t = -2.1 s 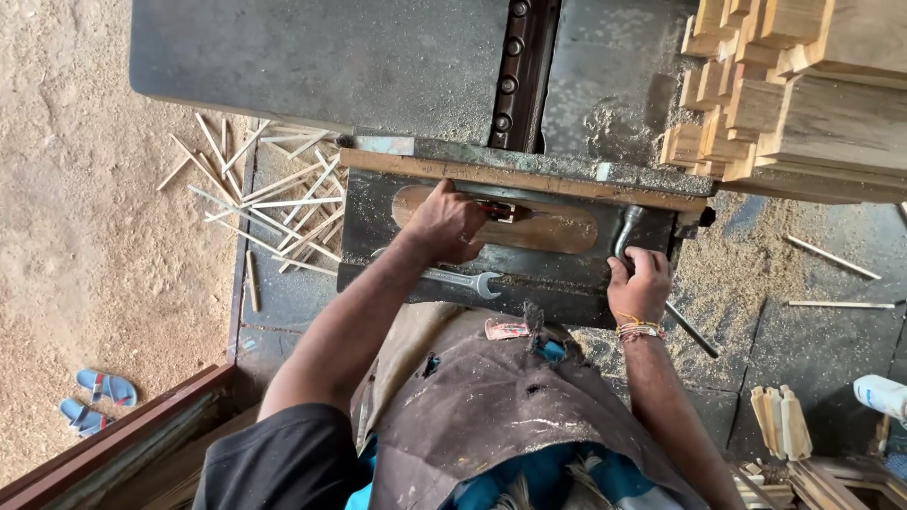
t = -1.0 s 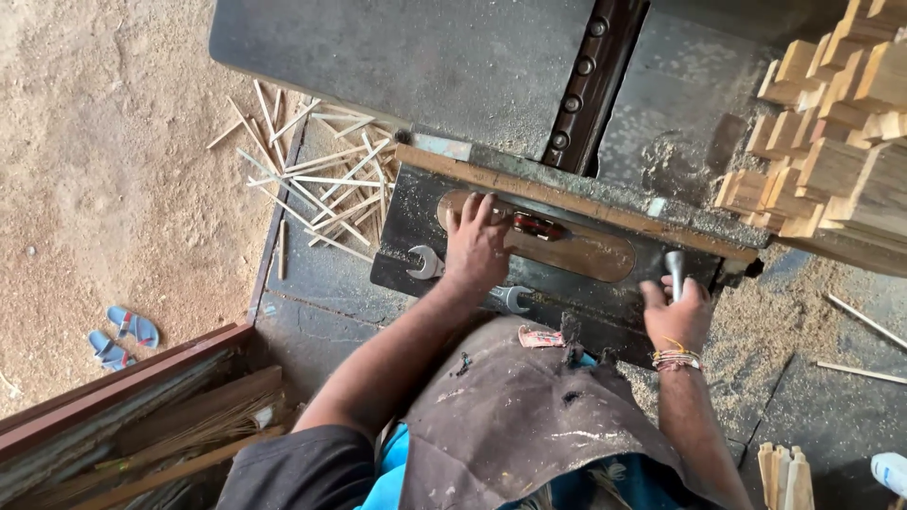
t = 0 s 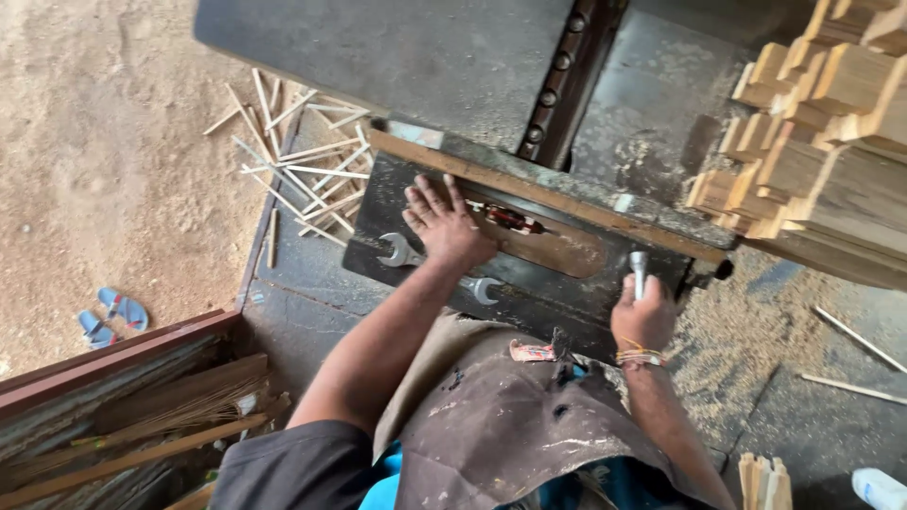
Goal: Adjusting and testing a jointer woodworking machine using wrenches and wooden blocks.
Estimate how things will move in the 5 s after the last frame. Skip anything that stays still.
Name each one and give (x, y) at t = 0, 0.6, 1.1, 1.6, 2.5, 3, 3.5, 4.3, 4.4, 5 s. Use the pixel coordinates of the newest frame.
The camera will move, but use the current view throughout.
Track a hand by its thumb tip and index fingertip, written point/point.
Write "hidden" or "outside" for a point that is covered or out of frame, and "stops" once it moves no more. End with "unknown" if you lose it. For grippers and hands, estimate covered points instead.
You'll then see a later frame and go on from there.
silver double open-ended wrench: (441, 271) (441, 271) (441, 271) (441, 271) (405, 173) (425, 56) stops
L-shaped socket wrench: (641, 309) (639, 298) (637, 300) (645, 298) (589, 119) stops
wood-faced metal guide fence: (547, 188) (547, 188) (547, 188) (547, 188) (547, 188) (547, 188) (527, 211) (527, 226) (526, 221) (528, 203)
left hand: (499, 239)/(444, 173) (511, 237)/(446, 165) (515, 239)/(446, 169) (500, 235)/(452, 172) (427, 175)/(427, 166) (434, 76)/(444, 63) (470, 157)/(472, 134) (475, 180)/(471, 142) (474, 195)/(470, 154) (450, 174)/(469, 165)
right hand: (629, 276)/(640, 286) (625, 265)/(636, 271) (622, 270)/(634, 277) (628, 263)/(639, 275) (514, 110)/(531, 102) (598, 158)/(603, 148) (735, 283)/(717, 286) (703, 318)/(700, 324) (703, 305)/(700, 307) (711, 279)/(704, 271)

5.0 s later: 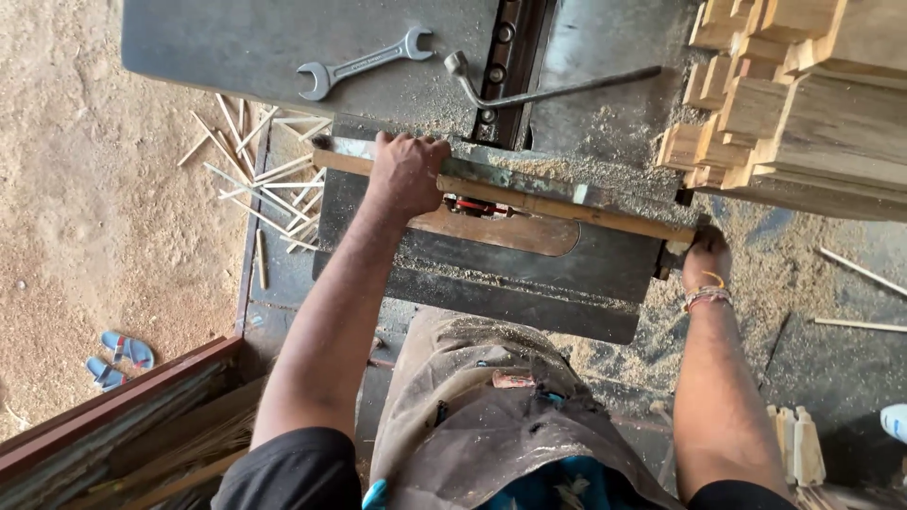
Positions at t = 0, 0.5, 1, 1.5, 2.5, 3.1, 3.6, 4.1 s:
wood-faced metal guide fence: (507, 188) (510, 190) (507, 194) (499, 195) (502, 193) (496, 201) (495, 195) (497, 171)
left hand: (419, 173)/(437, 160) (431, 181)/(443, 152) (437, 184)/(446, 149) (438, 188)/(446, 151) (436, 193)/(445, 150) (435, 200)/(444, 154) (423, 198)/(437, 150) (443, 190)/(433, 137)
right hand: (707, 236)/(699, 228) (700, 227)/(694, 221) (700, 224)/(690, 221) (694, 231)/(682, 230) (686, 237)/(679, 235) (680, 244)/(674, 246) (688, 248)/(691, 242) (668, 219)/(679, 208)

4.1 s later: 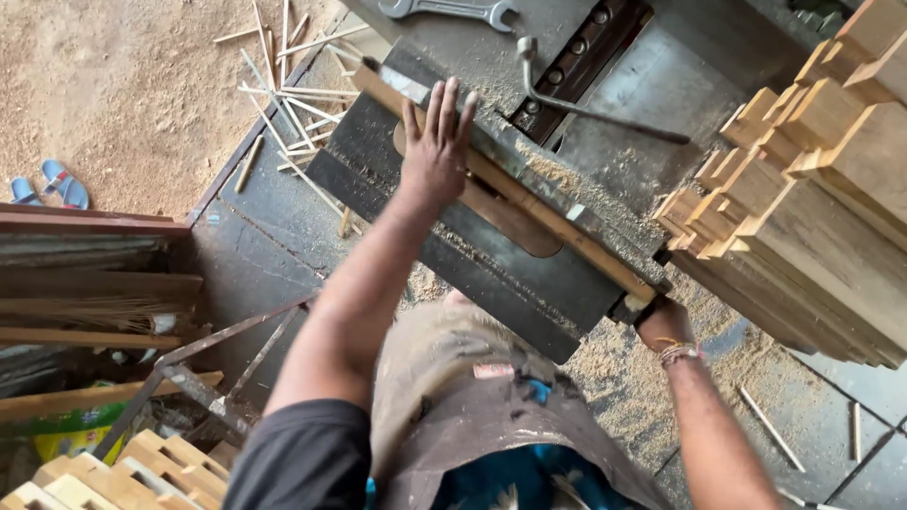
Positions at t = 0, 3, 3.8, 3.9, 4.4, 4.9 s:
L-shaped socket wrench: (590, 115) (590, 115) (581, 120) (604, 102) (659, 130) (636, 147)
left hand: (458, 162)/(475, 110) (491, 210)/(456, 182) (487, 216)/(461, 188) (487, 218)/(460, 188) (491, 220)/(458, 190) (492, 227)/(475, 200)
right hand: (631, 298)/(643, 296) (623, 294)/(639, 314) (586, 133)/(599, 122) (596, 113)/(609, 111) (647, 139)/(676, 121) (606, 136)/(635, 109)

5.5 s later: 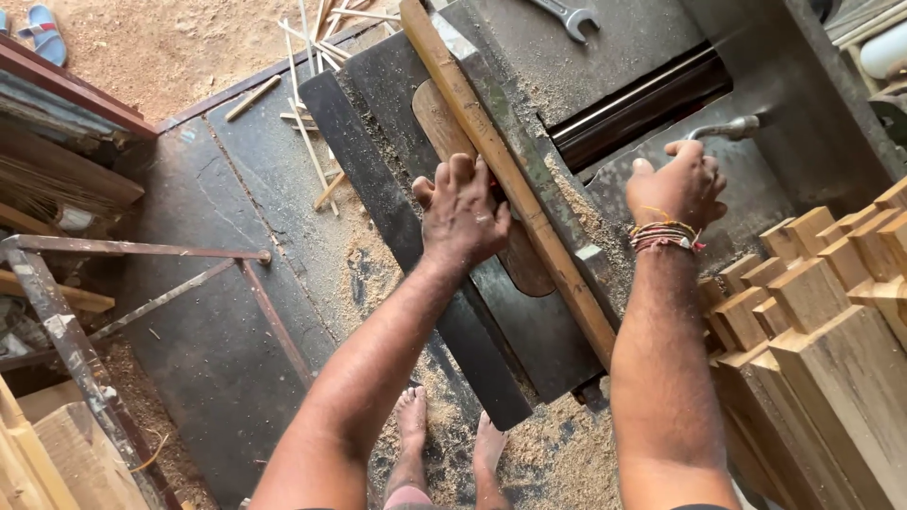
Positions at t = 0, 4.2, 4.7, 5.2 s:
L-shaped socket wrench: (677, 195) (625, 218) (625, 218) hidden
left hand: (496, 205)/(475, 169) (485, 182)/(487, 180) (488, 185)/(488, 182) (479, 185)/(486, 181)

